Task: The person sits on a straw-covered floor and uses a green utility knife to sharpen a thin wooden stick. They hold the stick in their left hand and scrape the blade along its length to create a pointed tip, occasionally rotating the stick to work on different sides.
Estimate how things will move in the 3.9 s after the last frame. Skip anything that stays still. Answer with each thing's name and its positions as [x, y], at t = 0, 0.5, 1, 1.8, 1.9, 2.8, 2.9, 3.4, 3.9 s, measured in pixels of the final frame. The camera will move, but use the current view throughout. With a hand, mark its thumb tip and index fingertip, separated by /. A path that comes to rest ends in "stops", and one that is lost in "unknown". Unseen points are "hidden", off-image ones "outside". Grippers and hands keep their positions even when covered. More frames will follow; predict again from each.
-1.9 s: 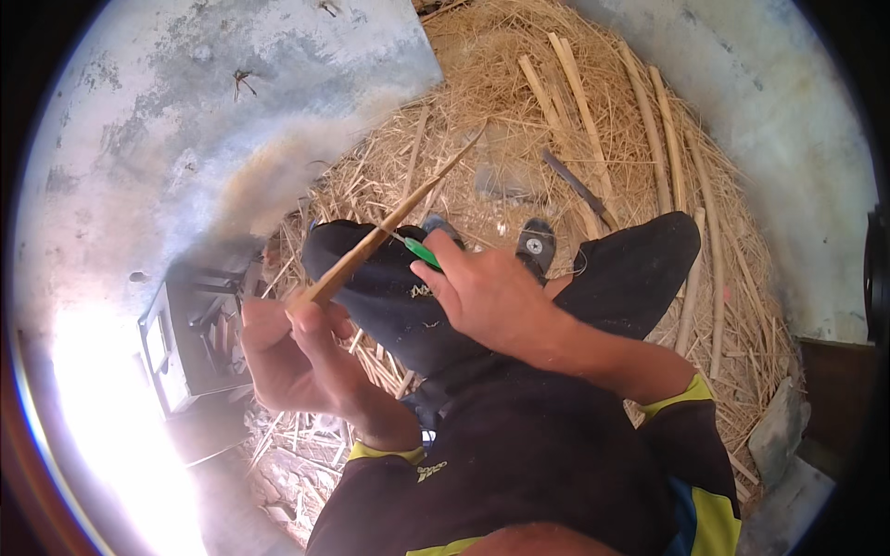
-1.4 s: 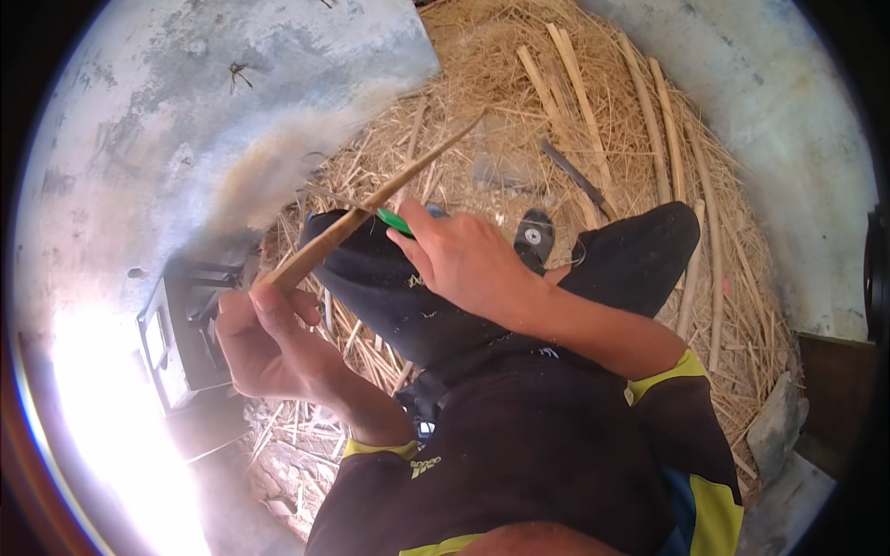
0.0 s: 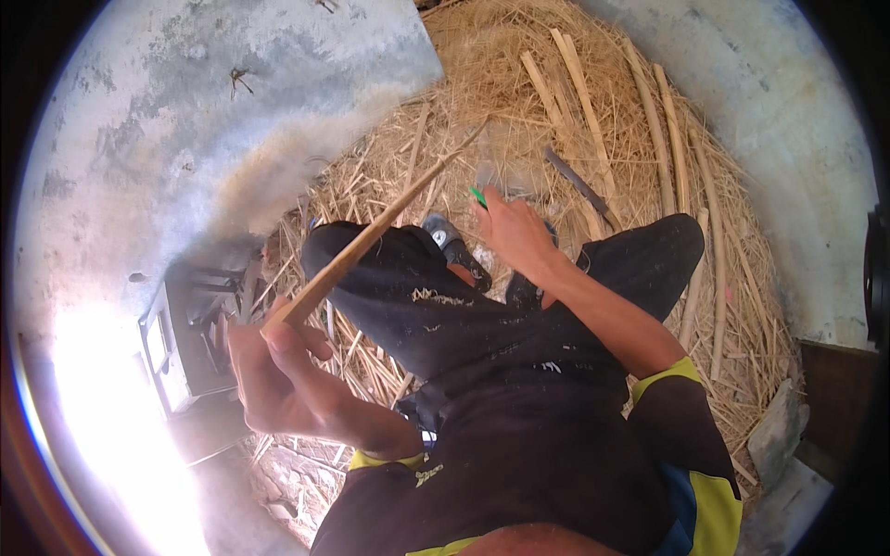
thin wooden stick: [381, 225] [377, 221] [382, 258] [390, 255] [380, 260] [394, 271] [393, 281] stops
green utility knife: [478, 196] [457, 235] [421, 301] [411, 273] [401, 272] [494, 290] [466, 329] [467, 253] [442, 278]
left hand: [260, 317]/[299, 311] [273, 299]/[293, 297] [314, 319]/[309, 304] [311, 319]/[308, 299] [297, 318]/[296, 299] [300, 382]/[302, 329] [296, 402]/[299, 338] [267, 423]/[282, 349] [263, 408]/[289, 339]
right hand: [469, 210]/[483, 204] [546, 217]/[550, 202] [425, 320]/[447, 304] [414, 295]/[437, 285] [408, 287]/[437, 281] [484, 313]/[499, 293] [455, 353]/[465, 321] [459, 286]/[481, 279] [442, 299]/[459, 284]

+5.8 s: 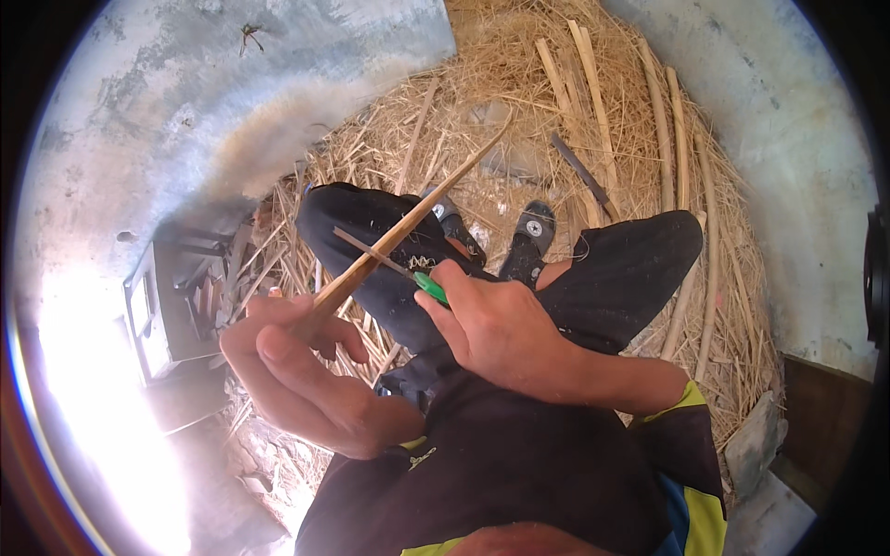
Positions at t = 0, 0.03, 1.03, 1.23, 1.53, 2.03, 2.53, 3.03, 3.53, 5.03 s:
thin wooden stick: [410, 221] [410, 216] [409, 201] [415, 196] [406, 198] [385, 214] [366, 214] [411, 232] [427, 223] [476, 225]
green utility knife: [428, 285] [433, 265] [476, 200] [448, 206] [456, 205] [417, 211] [497, 218] [422, 258] [417, 237] [469, 243]
left hand: [240, 337]/[283, 297] [240, 332]/[283, 295] [224, 322]/[268, 291] [225, 320]/[270, 288] [222, 320]/[265, 290] [211, 300]/[253, 281] [215, 282]/[257, 268] [260, 320]/[300, 290] [241, 297]/[290, 282] [312, 318]/[342, 283]
right hand: [436, 280]/[457, 275] [443, 268]/[464, 265] [462, 222]/[478, 212] [447, 225]/[465, 218] [451, 226]/[469, 220] [422, 229]/[441, 216] [494, 236]/[501, 223] [419, 277]/[445, 265] [421, 256]/[444, 251] [462, 257]/[481, 251]

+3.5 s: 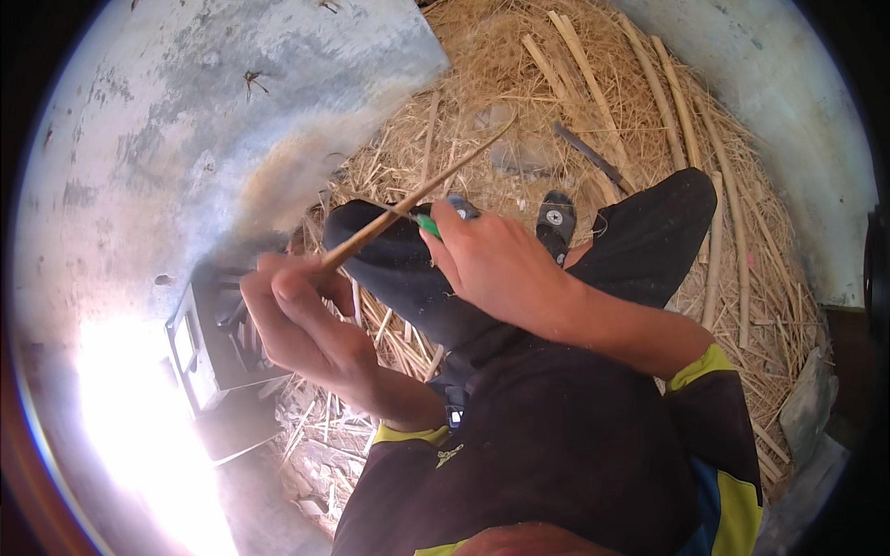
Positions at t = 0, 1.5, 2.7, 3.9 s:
thin wooden stick: [417, 196] [451, 185] [454, 173] [455, 169]
green utility knife: [426, 224] [474, 222] [454, 249] [495, 186]
left hand: [266, 269]/[310, 264] [316, 262]/[350, 253] [296, 250]/[340, 250] [288, 250]/[319, 246]
right hand: [431, 240]/[453, 233] [469, 235]/[487, 229] [458, 257]/[473, 241] [480, 207]/[492, 201]

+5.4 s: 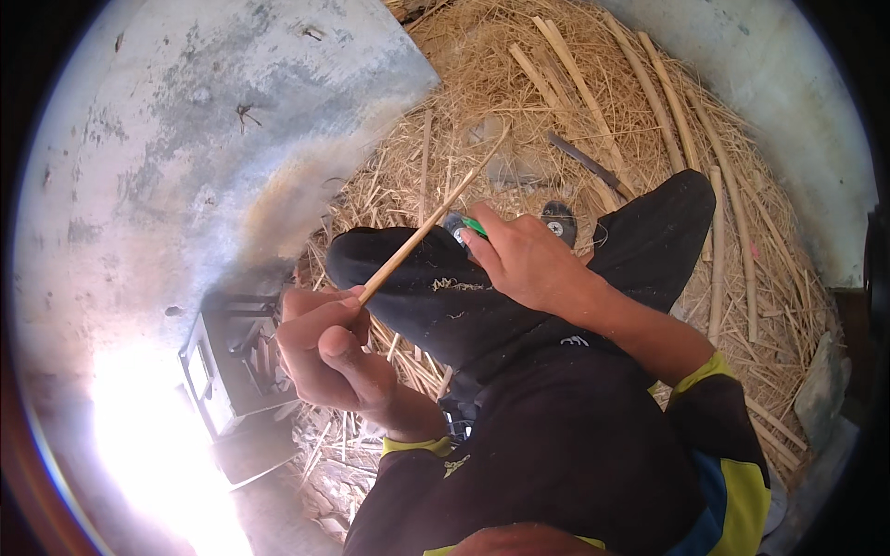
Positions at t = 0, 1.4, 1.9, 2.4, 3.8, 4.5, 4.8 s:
thin wooden stick: [434, 218] [414, 223] [416, 219] [424, 228] [434, 224] [421, 213] [399, 234]
green utility knife: [471, 224] [454, 235] [527, 184] [466, 250] [498, 198] [478, 226] [447, 246]
left hand: [315, 337]/[337, 301] [294, 312]/[330, 304] [297, 298]/[333, 295] [347, 331]/[355, 308] [327, 298]/[348, 282] [321, 278]/[339, 272] [323, 280]/[329, 297]
right hand: [477, 232]/[487, 221] [462, 245]/[475, 233] [520, 190]/[530, 185] [461, 270]/[484, 260] [491, 204]/[504, 198] [475, 242]/[489, 230] [450, 267]/[466, 254]

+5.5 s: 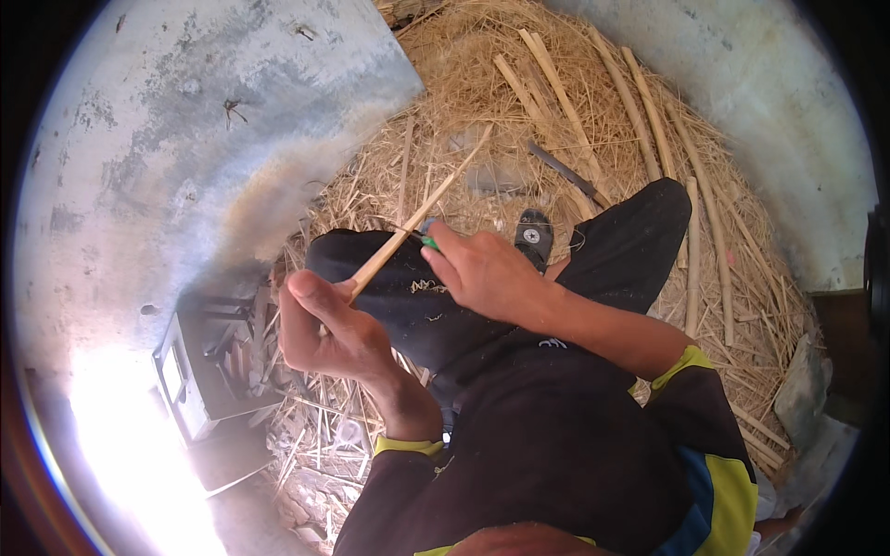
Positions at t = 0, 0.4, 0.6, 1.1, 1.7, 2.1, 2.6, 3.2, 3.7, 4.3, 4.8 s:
thin wooden stick: [414, 220] [424, 210] [409, 224] [417, 219] [431, 221] [434, 219] [423, 228] [441, 246] [438, 241] [423, 239] [412, 241]
green utility knife: [428, 242] [449, 227] [435, 249] [438, 266] [466, 232] [488, 193] [470, 207] [487, 183] [487, 194] [477, 226] [458, 263]
left hand: [300, 261]/[334, 286] [365, 262]/[325, 256] [289, 257]/[286, 250] [350, 353]/[351, 317] [408, 305]/[368, 365] [393, 321]/[361, 375] [376, 309]/[347, 358] [446, 329]/[389, 373] [435, 321]/[380, 374] [399, 299]/[373, 354] [377, 306]/[361, 362]
right hand: [436, 248]/[450, 236] [444, 241]/[457, 231] [429, 267]/[444, 254] [443, 268]/[459, 257] [469, 246]/[482, 236] [487, 210]/[495, 200] [479, 219]/[488, 205] [508, 205]/[510, 192] [505, 204]/[511, 194] [476, 247]/[480, 233] [458, 290]/[471, 272]

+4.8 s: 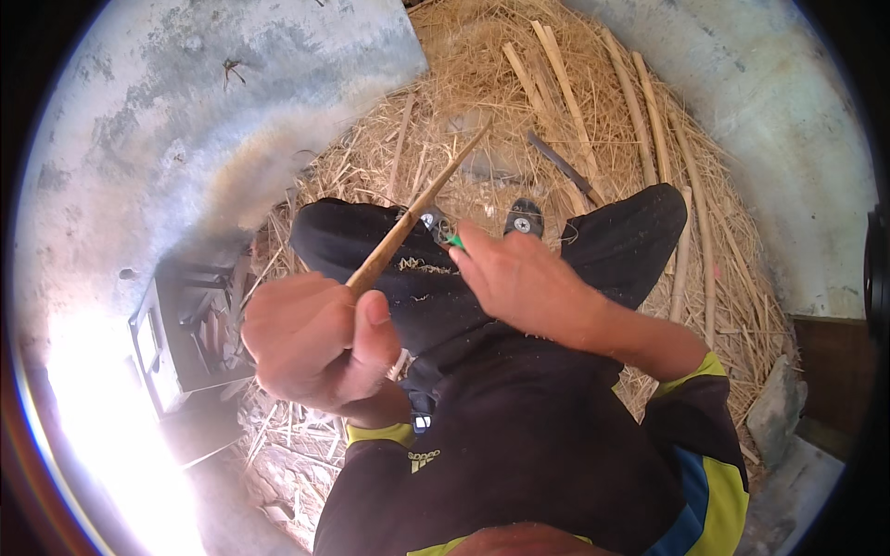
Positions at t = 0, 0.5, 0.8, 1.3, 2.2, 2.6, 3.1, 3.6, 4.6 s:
thin wooden stick: [419, 208] [443, 221] [437, 231] [428, 198] [424, 200] [435, 213] [444, 213] [438, 208] [431, 194]
green utility knife: [455, 242] [446, 258] [438, 247] [487, 242] [431, 237] [434, 251] [438, 246] [454, 219] [485, 176]
left hand: [375, 276]/[349, 338] [424, 320]/[360, 364] [408, 299]/[355, 352] [307, 321]/[328, 274] [293, 354]/[337, 329] [337, 353]/[357, 323] [349, 363]/[362, 326] [327, 357]/[351, 321] [318, 330]/[349, 304]
right hand: [453, 269]/[467, 253] [453, 276]/[470, 262] [450, 261]/[462, 244] [483, 256]/[489, 243] [426, 247]/[448, 238] [435, 264]/[454, 251] [438, 260]/[456, 246] [453, 227]/[470, 220] [481, 182]/[497, 182]

